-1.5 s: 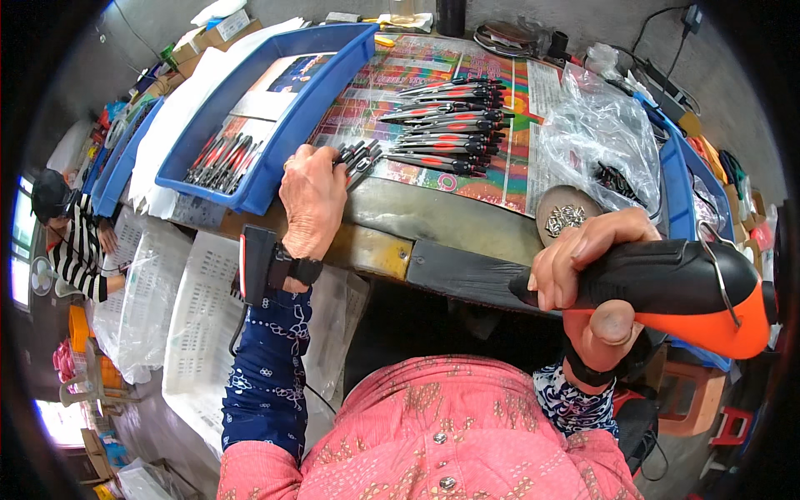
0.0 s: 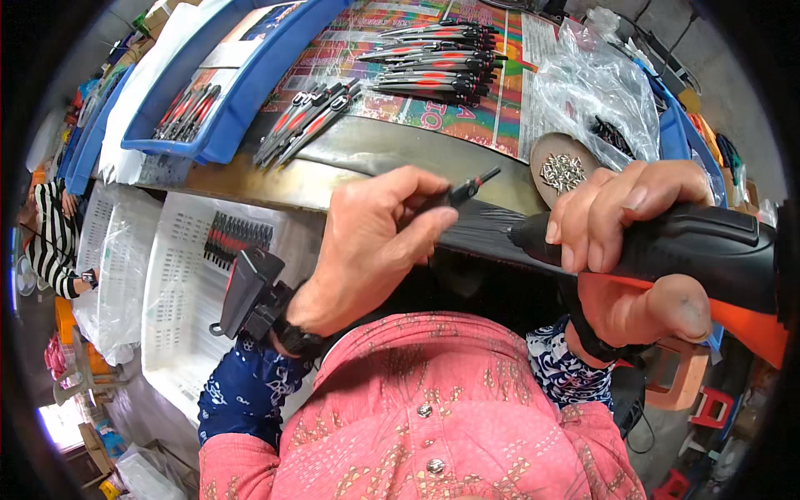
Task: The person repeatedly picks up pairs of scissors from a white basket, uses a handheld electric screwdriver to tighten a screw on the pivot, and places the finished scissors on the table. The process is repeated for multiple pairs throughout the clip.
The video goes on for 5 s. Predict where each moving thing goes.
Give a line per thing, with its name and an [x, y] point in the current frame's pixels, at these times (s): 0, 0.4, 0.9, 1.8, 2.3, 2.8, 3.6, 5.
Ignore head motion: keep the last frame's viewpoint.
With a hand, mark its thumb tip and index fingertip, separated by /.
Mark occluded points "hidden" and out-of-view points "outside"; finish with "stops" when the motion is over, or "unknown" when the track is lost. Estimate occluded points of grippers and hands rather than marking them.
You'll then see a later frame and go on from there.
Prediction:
black and orange electric screwdriver: [681, 260] [649, 278] [607, 249] [575, 229] [572, 230] [561, 243] [531, 198] [635, 239]
black and red scissor-like compass: [440, 203] [430, 249] [439, 248] [442, 249] [442, 250] [440, 249] [441, 250] [366, 183]
left hand: [443, 208]/[438, 185] [432, 253]/[434, 252] [443, 250]/[443, 254] [446, 252]/[445, 262] [446, 251]/[446, 261] [446, 250]/[445, 259] [443, 252]/[442, 260] [378, 193]/[359, 178]
right hand: [691, 356]/[620, 194] [649, 382]/[577, 201] [623, 367]/[541, 184] [616, 364]/[522, 175] [618, 359]/[515, 162] [629, 390]/[514, 176] [636, 351]/[476, 162] [693, 314]/[585, 147]

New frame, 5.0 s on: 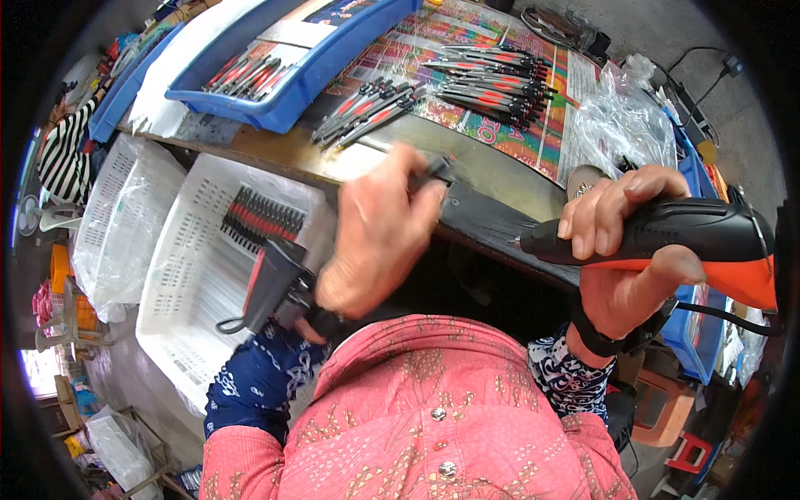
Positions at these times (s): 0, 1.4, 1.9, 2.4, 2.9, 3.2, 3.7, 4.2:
black and orange electric screwdriver: [662, 244] [594, 223] [599, 205] [610, 215] [587, 212] [582, 209] hidden hidden
bunch of black and red scissor-like compasses: [365, 112] hidden hidden [214, 218] [226, 266] [228, 267] [222, 272] [224, 273]
left hand: [435, 188]/[419, 172] [418, 91]/[400, 76] [406, 80]/[401, 74] [220, 246]/[213, 221] [225, 274]/[221, 268] [234, 273]/[223, 254] [235, 281]/[232, 273] [242, 284]/[236, 278]
right hand: [703, 293]/[630, 176] [671, 213]/[614, 173] [676, 204]/[624, 165] [668, 204]/[635, 180] [689, 199]/[617, 153] [681, 181]/[606, 146] unknown

